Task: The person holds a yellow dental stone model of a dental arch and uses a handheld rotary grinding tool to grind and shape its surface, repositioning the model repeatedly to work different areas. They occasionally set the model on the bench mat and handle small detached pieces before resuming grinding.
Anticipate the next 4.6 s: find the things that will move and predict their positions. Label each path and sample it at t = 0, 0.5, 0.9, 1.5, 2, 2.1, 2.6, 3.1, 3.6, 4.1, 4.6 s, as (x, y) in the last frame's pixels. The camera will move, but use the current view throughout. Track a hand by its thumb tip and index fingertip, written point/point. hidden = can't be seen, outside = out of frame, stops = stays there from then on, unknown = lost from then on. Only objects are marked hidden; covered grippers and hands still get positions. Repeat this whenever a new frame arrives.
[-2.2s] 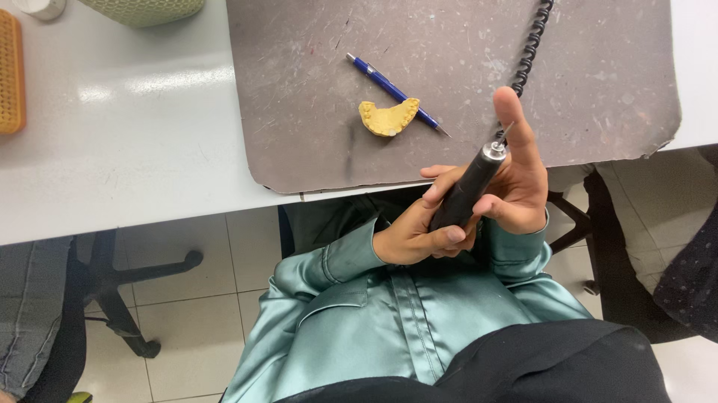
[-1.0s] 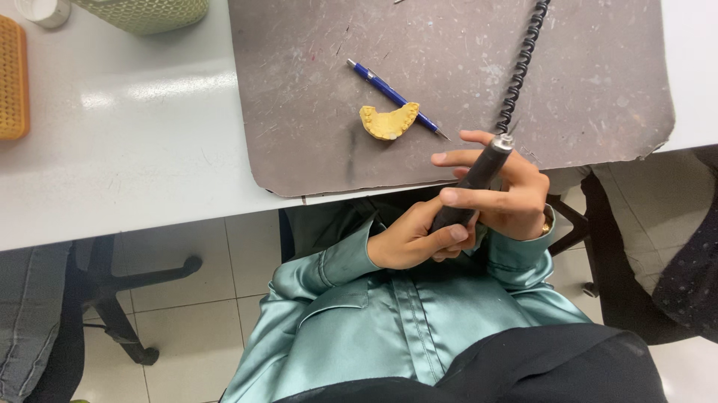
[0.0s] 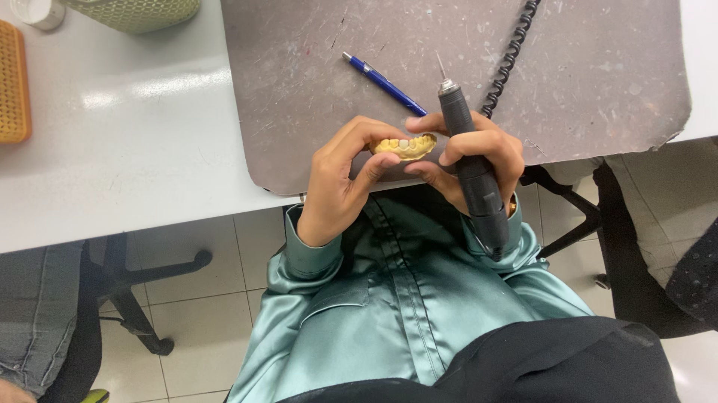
black rotary grinding handpiece: (472, 168) (470, 176) (469, 174) (475, 178) (468, 180) (465, 180) (457, 184) (462, 180) (474, 171) (482, 174) (486, 170)
yellow dental arch model: (404, 148) (404, 162) (401, 162) (388, 164) (384, 168) (383, 168) (382, 170) (389, 164) (401, 147) (411, 145) (411, 144)
small white tooth crown: (404, 143) (410, 158) (408, 157) (397, 150) (390, 150) (389, 150) hidden hidden hidden (417, 154) (421, 158)
left hand: (397, 157)/(396, 142) (410, 181)/(405, 149) (411, 179)/(394, 153) (406, 166)/(382, 155) (406, 168)/(377, 160) (406, 169)/(376, 159) (405, 167)/(377, 159) (404, 173)/(388, 155) (406, 167)/(386, 123) (414, 183)/(403, 112) (415, 176)/(405, 117)
right hand: (407, 175)/(449, 146) (411, 173)/(444, 155) (412, 168)/(443, 146) (417, 171)/(445, 156) (410, 172)/(435, 156) (406, 171)/(431, 157) (402, 173)/(423, 163) (414, 162)/(429, 158) (416, 169)/(445, 150) (422, 167)/(453, 151) (426, 161)/(460, 148)

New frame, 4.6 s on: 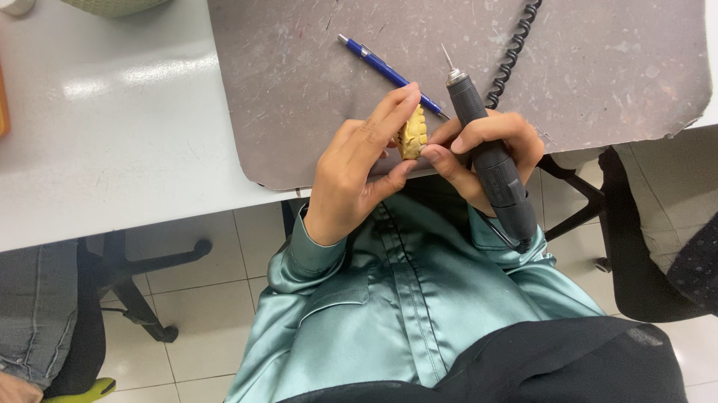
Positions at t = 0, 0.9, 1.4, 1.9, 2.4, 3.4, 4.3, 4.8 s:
black rotary grinding handpiece: (491, 160) (509, 217) (510, 206) (517, 179) (507, 154) (507, 178) (509, 254) (506, 281)
yellow dental arch model: (413, 133) (425, 207) (413, 194) (404, 193) (387, 127) (382, 121) stops
small white tooth crown: (423, 148) (432, 227) (431, 214) (453, 208) (496, 193) (453, 210) (418, 223) (411, 228)
left hand: (417, 167)/(406, 105) (426, 245)/(425, 167) (422, 222)/(414, 161) (416, 229)/(397, 164) (397, 148)/(372, 111) (455, 229)/(437, 196) (421, 232)/(413, 209) (414, 238)/(407, 211)
right hand: (429, 151)/(464, 137) (447, 233)/(491, 206) (443, 212)/(488, 187) (467, 200)/(499, 171) (503, 187)/(508, 154) (467, 204)/(497, 171) (501, 298)/(513, 223) (456, 292)/(502, 255)

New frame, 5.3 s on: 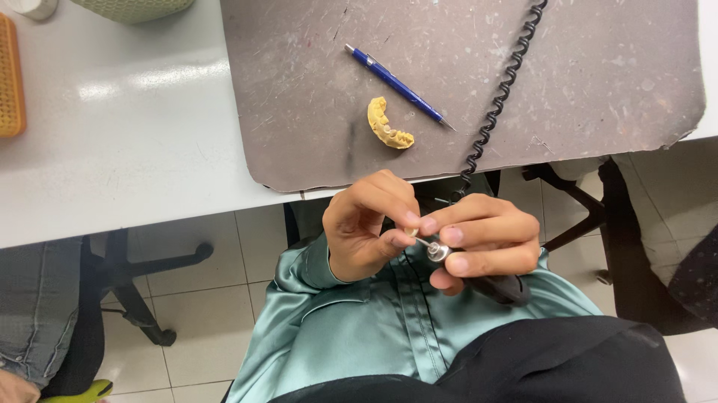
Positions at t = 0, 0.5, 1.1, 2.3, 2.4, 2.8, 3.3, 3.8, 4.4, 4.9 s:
black rotary grinding handpiece: (482, 276) (466, 190) (413, 169) (547, 238) (532, 247) (530, 261) (533, 271) (535, 274) (535, 272) (532, 279)
small white tooth crown: (412, 232) (442, 229) (415, 206) (404, 230) (409, 233) (415, 238) (428, 245) (430, 242) (429, 240) (426, 247)
left hand: (410, 242)/(406, 215) (433, 232)/(438, 228) (409, 208)/(417, 201) (402, 240)/(400, 214) (409, 244)/(404, 217) (416, 248)/(408, 224) (429, 257)/(419, 233) (431, 252)/(420, 231) (429, 251)/(418, 227) (429, 258)/(417, 235)
right hand: (434, 278)/(463, 260) (445, 159)/(438, 140) outside/(650, 243) (547, 278)/(539, 224) (504, 280)/(519, 242) (477, 279)/(497, 251) (452, 265)/(494, 254) (451, 261)/(495, 254) (451, 258)/(494, 248) (449, 263)/(490, 253)

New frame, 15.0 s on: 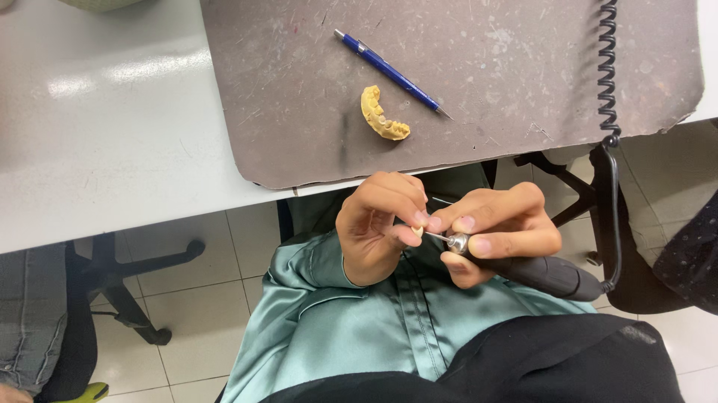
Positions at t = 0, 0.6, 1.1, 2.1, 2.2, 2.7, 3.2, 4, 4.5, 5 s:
black rotary grinding handpiece: (527, 268) (523, 269) (524, 266) (521, 269) (518, 271) (513, 274) (517, 269) stops
left hand: (414, 244)/(412, 216) (419, 245)/(409, 217) (418, 248)/(410, 218) (417, 237)/(414, 216) (420, 238)/(413, 218) (423, 244)/(409, 220) (422, 235)/(409, 220) stops
right hand: (442, 252)/(485, 239) (436, 253)/(480, 241) (435, 254)/(476, 243) (436, 254)/(481, 243) (433, 253)/(481, 244) (427, 258)/(475, 251) (438, 254)/(481, 243) (434, 255)/(475, 244) (441, 250)/(481, 237) (436, 253)/(476, 241)

